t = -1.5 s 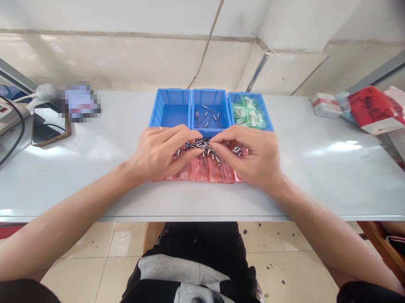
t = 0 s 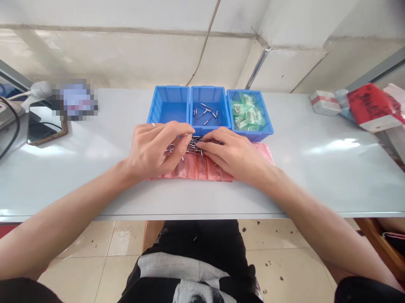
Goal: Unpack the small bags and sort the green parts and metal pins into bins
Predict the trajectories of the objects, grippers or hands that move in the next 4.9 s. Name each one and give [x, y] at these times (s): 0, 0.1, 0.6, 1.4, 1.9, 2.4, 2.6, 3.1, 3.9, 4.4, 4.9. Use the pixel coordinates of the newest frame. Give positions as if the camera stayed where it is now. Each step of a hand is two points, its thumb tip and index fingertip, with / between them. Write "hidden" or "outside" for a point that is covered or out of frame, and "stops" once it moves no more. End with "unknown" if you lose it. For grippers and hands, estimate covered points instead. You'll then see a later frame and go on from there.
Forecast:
left hand: [187, 138]/[193, 137] [187, 137]/[195, 137] [187, 139]/[193, 137] [187, 140]/[193, 139] [196, 146]/[197, 145] [193, 144]/[194, 144] [191, 143]/[190, 145] [183, 134]/[191, 135] [198, 147]/[199, 139] [196, 144]/[199, 137] [201, 150]/[200, 142]
right hand: [209, 149]/[198, 148] [208, 148]/[199, 149] [213, 145]/[202, 151] [212, 143]/[202, 149] [211, 145]/[210, 142] [213, 142]/[214, 138] [213, 141]/[214, 138] [234, 116]/[229, 95] [214, 139]/[209, 141] [216, 139]/[200, 138] [213, 143]/[212, 140]

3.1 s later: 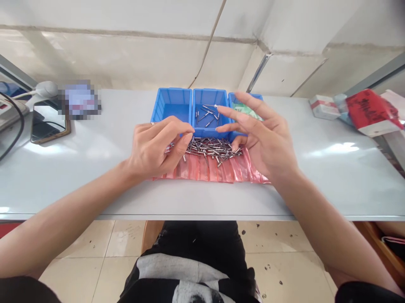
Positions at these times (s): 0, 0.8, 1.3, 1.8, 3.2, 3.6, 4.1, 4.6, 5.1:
left hand: [185, 136]/[193, 137] [199, 149]/[201, 141] [197, 146]/[201, 138] [202, 152]/[201, 144] [189, 144]/[190, 148] [191, 144]/[190, 148] [193, 146]/[190, 150] [196, 146]/[196, 145] [195, 145]/[194, 144]
right hand: [236, 119]/[230, 99] [216, 141]/[211, 143] [217, 141]/[201, 140] [214, 145]/[213, 143] [234, 118]/[227, 108] [208, 153]/[200, 150] [214, 142]/[208, 144] [215, 145]/[213, 141] [217, 143]/[217, 139]

